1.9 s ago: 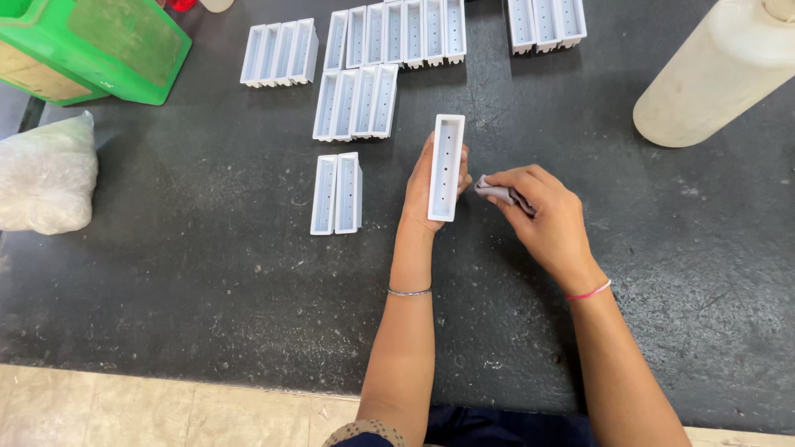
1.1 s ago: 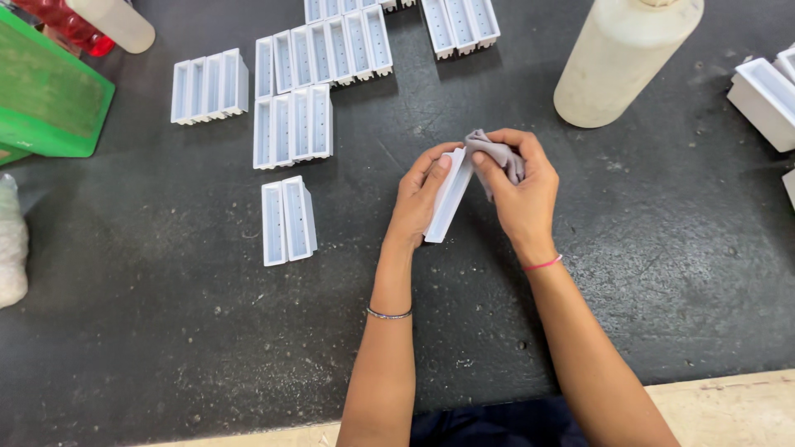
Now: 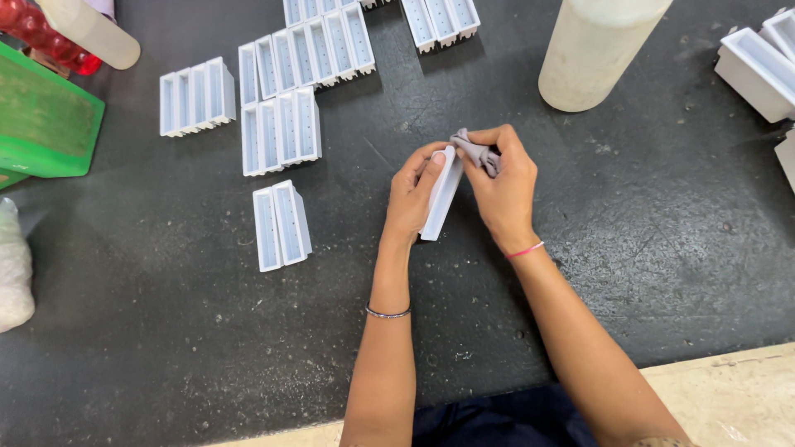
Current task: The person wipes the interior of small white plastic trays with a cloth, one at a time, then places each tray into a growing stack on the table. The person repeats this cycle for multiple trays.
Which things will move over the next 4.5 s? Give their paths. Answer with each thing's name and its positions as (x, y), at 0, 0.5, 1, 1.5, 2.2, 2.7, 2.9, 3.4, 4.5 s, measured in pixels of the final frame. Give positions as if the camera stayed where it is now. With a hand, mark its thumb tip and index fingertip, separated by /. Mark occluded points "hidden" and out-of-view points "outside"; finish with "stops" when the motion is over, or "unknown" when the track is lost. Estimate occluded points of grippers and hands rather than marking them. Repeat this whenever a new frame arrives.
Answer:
small white plastic tray: (441, 194) (440, 192) (441, 192) (442, 194) (420, 180) (406, 176) (405, 177) (402, 178) (409, 177)
left hand: (440, 156)/(450, 145) (438, 156)/(448, 146) (441, 156)/(451, 147) (443, 158)/(451, 147) (403, 146)/(420, 137) (389, 147)/(410, 142) (389, 147)/(412, 143) (386, 147)/(413, 145) (392, 146)/(414, 137)

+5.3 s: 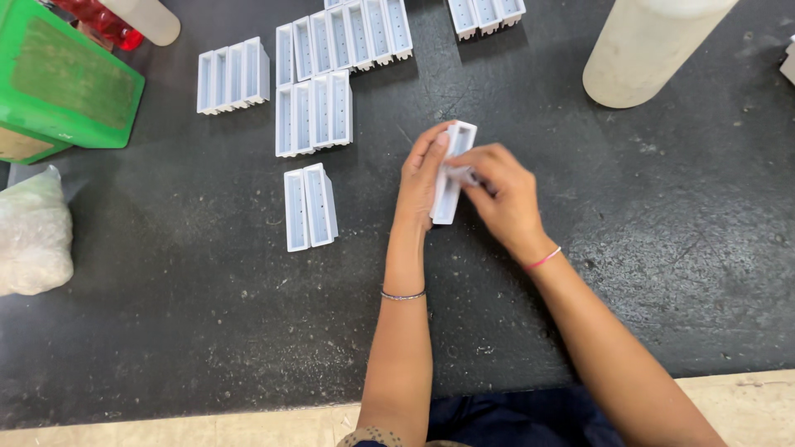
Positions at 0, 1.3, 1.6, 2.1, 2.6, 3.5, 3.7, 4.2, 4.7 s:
gray wiping cloth: (465, 175) (522, 138) (536, 131) (531, 136) (529, 137) stops
small white plastic tray: (453, 173) (473, 184) (454, 176) (443, 169) (431, 165) (436, 163) stops
left hand: (442, 137)/(454, 127) (466, 145)/(486, 135) (444, 143)/(467, 137) (435, 140)/(464, 128) (424, 137)/(446, 121) (414, 134)/(438, 131) stops
right hand: (465, 183)/(454, 160) (518, 141)/(517, 117) (525, 127)/(531, 113) (517, 128)/(525, 115) (514, 130)/(521, 116) stops

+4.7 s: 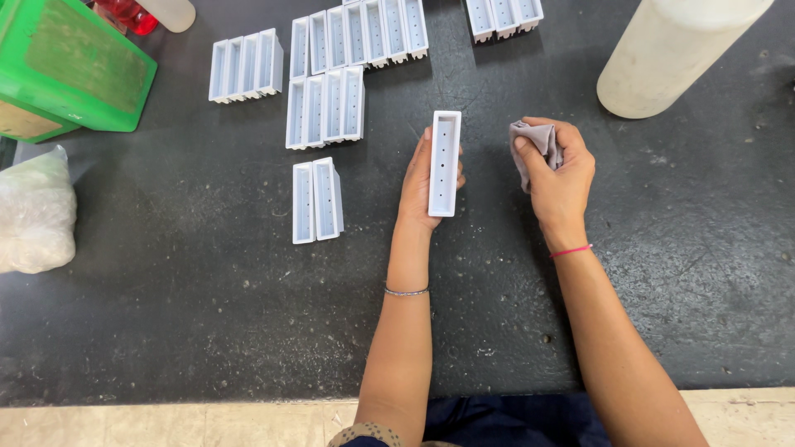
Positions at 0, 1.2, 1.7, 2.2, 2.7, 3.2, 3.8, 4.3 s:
gray wiping cloth: (535, 147) (530, 148) (529, 148) (460, 190) (454, 199) (455, 206) (466, 184) (519, 153)
small white plastic tray: (445, 164) (445, 161) (448, 161) (436, 156) (445, 155) (448, 157) (445, 160) (430, 159)
left hand: (424, 132)/(448, 130) (420, 132)/(445, 120) (421, 132)/(444, 117) (408, 132)/(435, 129) (424, 130)/(437, 118) (427, 130)/(438, 119) (422, 131)/(437, 119) (408, 131)/(434, 129)
right hand: (520, 138)/(526, 124) (515, 140)/(523, 127) (516, 141)/(524, 128) (448, 196)/(445, 178) (447, 201)/(439, 187) (451, 211)/(440, 194) (461, 186)/(456, 165) (504, 147)/(514, 135)

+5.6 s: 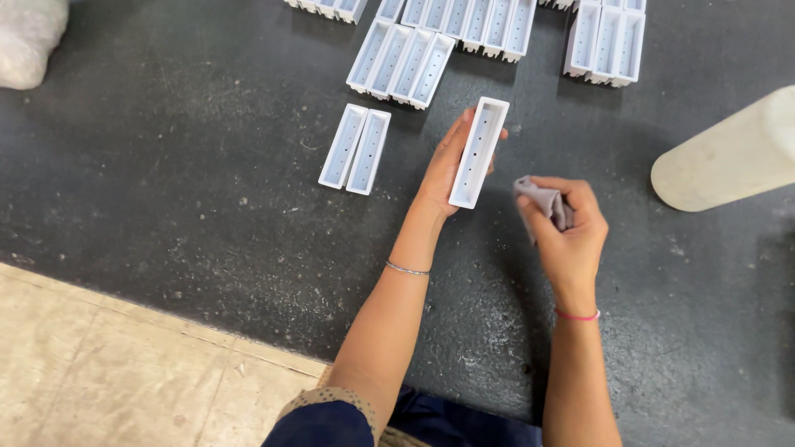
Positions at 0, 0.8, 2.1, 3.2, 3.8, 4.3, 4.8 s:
gray wiping cloth: (542, 202) (517, 214) (575, 72) (401, 199) (594, 133) (583, 121) (587, 73)
small white plastic tray: (478, 153) (504, 151) (562, 23) (547, 16) stops
small white plastic tray: (368, 151) (368, 151) (368, 151) (384, 146) (576, 64) (572, 76) (582, 29)
left hand: (464, 112)/(494, 108) (487, 125)/(500, 107) (469, 111)/(485, 99) (562, 149)/(558, 141) (536, 164)/(536, 153) stops
right hand: (526, 199)/(537, 186) (503, 214)/(513, 194) (566, 78)/(585, 42) (389, 208)/(390, 183) (566, 136)/(583, 122) (569, 120)/(582, 108) (576, 75)/(593, 64)

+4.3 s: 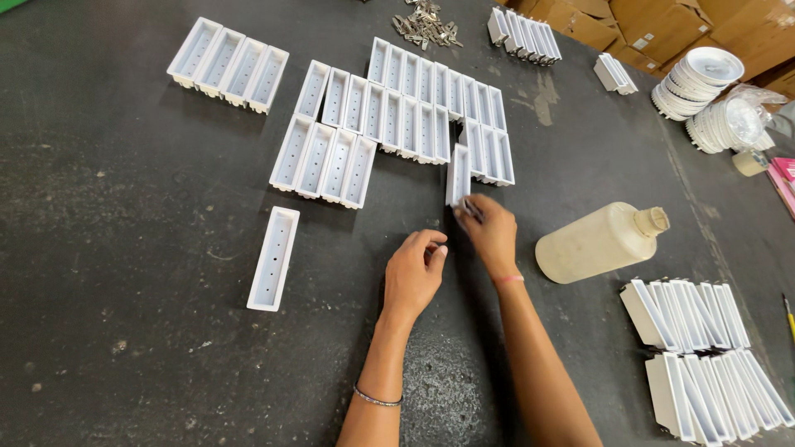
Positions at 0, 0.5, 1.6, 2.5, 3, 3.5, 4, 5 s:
gray wiping cloth: (470, 210) (465, 171) (450, 164) (304, 295) (307, 291) (299, 171) (298, 146) (308, 82)
small white plastic tray: (458, 175) (458, 138) (460, 135) (455, 139) stops
small white plastic tray: (273, 258) (273, 258) (273, 258) (278, 245) (272, 246) (257, 133) (277, 124) (297, 70)
left hand: (443, 248)/(442, 238) (441, 246)/(440, 235) (443, 242)/(441, 231) (453, 231)/(448, 223) (452, 234)/(448, 226) (451, 236)/(446, 227) (451, 233)/(450, 224) (452, 242)/(444, 238)
right hand: (460, 209)/(467, 199) (457, 172)/(468, 164) (447, 164)/(453, 158) (292, 308)/(288, 279) (294, 297)/(292, 278) (276, 166)/(288, 152) (285, 151)/(295, 139) (300, 87)/(307, 81)

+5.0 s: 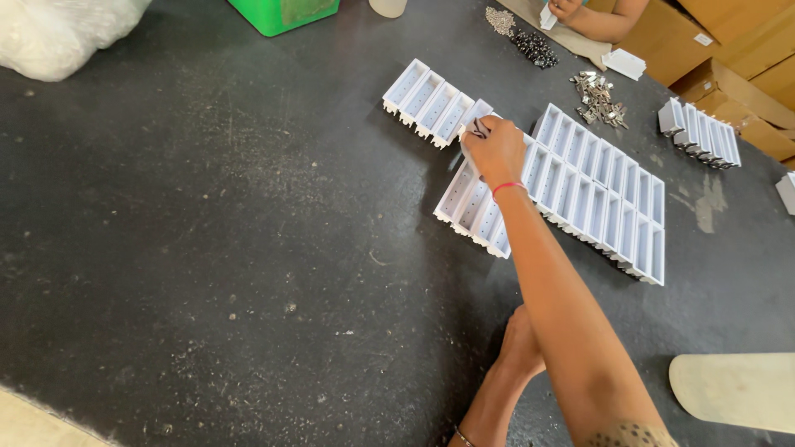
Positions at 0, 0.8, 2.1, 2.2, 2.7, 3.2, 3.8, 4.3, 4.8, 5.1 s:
gray wiping cloth: (476, 132) (477, 150) (588, 340) (567, 336) (531, 319) (516, 309) (510, 297) (505, 298) stops
small white plastic tray: (473, 120) (472, 122) (465, 139) stops
small white plastic tray: (453, 118) (453, 118) (453, 118) (453, 118) (453, 118) (453, 118) (368, 204) (447, 287) (523, 321) (504, 321)
left hand: (567, 324)/(557, 317) (570, 316)/(564, 306) (547, 290)/(550, 285) (540, 287)/(543, 282) (445, 222)/(442, 189) (399, 149)/(422, 127) (340, 207)/(303, 168) (401, 230)/(409, 225) (466, 291)/(470, 268) (445, 286)/(453, 259)
right hand: (467, 134)/(474, 130) (464, 148)/(472, 150) (600, 317)/(588, 306) (576, 315)/(569, 305) (534, 301)/(531, 293) (517, 291)/(515, 286) (513, 279)/(513, 275) (508, 283)/(508, 280) stops

